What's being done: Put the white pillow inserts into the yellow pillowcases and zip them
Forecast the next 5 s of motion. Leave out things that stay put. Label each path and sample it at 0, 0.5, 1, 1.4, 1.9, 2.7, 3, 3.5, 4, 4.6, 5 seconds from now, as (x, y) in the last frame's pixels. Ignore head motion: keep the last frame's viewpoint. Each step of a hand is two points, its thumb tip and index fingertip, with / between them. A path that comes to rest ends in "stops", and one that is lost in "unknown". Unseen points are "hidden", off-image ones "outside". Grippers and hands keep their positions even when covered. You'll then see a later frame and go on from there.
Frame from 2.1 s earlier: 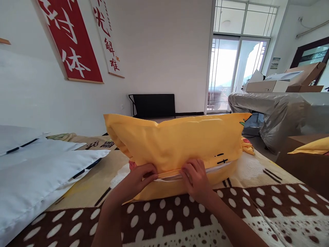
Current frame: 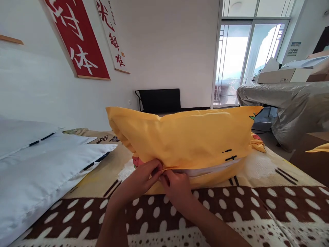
left hand: (163, 170)/(161, 176) (164, 172)/(165, 173) (157, 171)/(159, 172) (167, 162)/(168, 168) (167, 156)/(168, 160) (171, 158)/(165, 162) (172, 157)/(165, 165) (172, 157)/(165, 165) (172, 157)/(167, 166) (174, 157)/(169, 164) (211, 158)/(217, 154)
right hand: (162, 176)/(163, 179) (165, 173)/(162, 173) (171, 172)/(170, 177) (172, 170)/(170, 176) (175, 165)/(172, 170) (186, 161)/(183, 164) (188, 163)/(188, 167) (195, 162)/(193, 165) (199, 163)/(197, 167) (217, 161)/(215, 164) (220, 162)/(217, 164)

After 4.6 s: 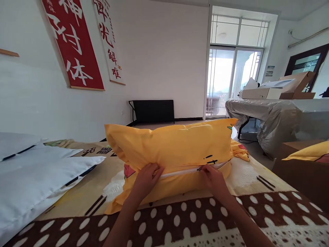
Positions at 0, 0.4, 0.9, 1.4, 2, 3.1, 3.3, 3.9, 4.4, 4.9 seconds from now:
left hand: (162, 168)/(158, 175) (196, 168)/(202, 164) (200, 162)/(200, 165) (198, 160)/(198, 166) (204, 165)/(197, 167) (213, 155)/(211, 158) stops
right hand: (202, 171)/(201, 174) (205, 172)/(202, 174) (205, 169)/(201, 170) (209, 167)/(208, 170) (217, 163)/(216, 166) (215, 165)/(215, 167) (214, 165)/(213, 166) (216, 161)/(214, 162) (220, 161)/(220, 163) (221, 161)/(220, 162)

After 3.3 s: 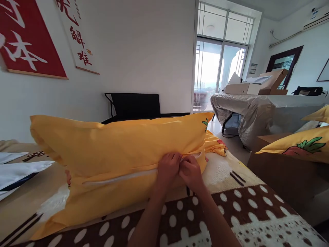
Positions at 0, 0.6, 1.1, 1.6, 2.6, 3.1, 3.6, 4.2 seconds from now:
yellow pillow with rabbit print: (129, 166) (124, 165) (123, 165) (123, 166) (123, 166) (121, 167) (135, 162) (139, 162)
left hand: (179, 156)/(178, 161) (179, 156)/(178, 161) (180, 156)/(179, 161) (179, 156)/(179, 161) (180, 157)/(179, 161) (181, 157)/(179, 162) (166, 153)/(166, 157) (180, 161)/(181, 164)
right hand: (181, 169)/(179, 170) (184, 164)/(182, 164) (189, 163)/(189, 165) (190, 163)/(189, 165) (200, 157)/(200, 160) (196, 157)/(196, 160) (185, 162)/(184, 165) (185, 166)/(183, 169)

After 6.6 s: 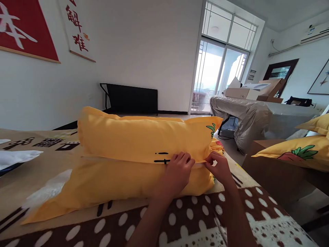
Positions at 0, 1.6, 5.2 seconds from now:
yellow pillow with rabbit print: (142, 158) (131, 186) (117, 222)
left hand: (186, 166)/(192, 166) outside/(2, 139) unknown
right hand: (207, 163)/(208, 166) (239, 150)/(239, 143) (222, 204)/(216, 211)

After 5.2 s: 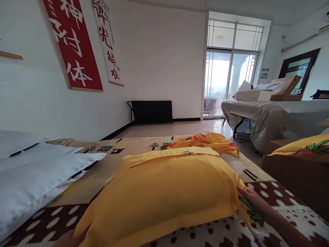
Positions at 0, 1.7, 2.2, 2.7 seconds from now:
yellow pillow with rabbit print: (164, 192) (165, 188) (170, 190) (176, 191)
right hand: (235, 184)/(232, 192) (244, 194)/(232, 173) unknown

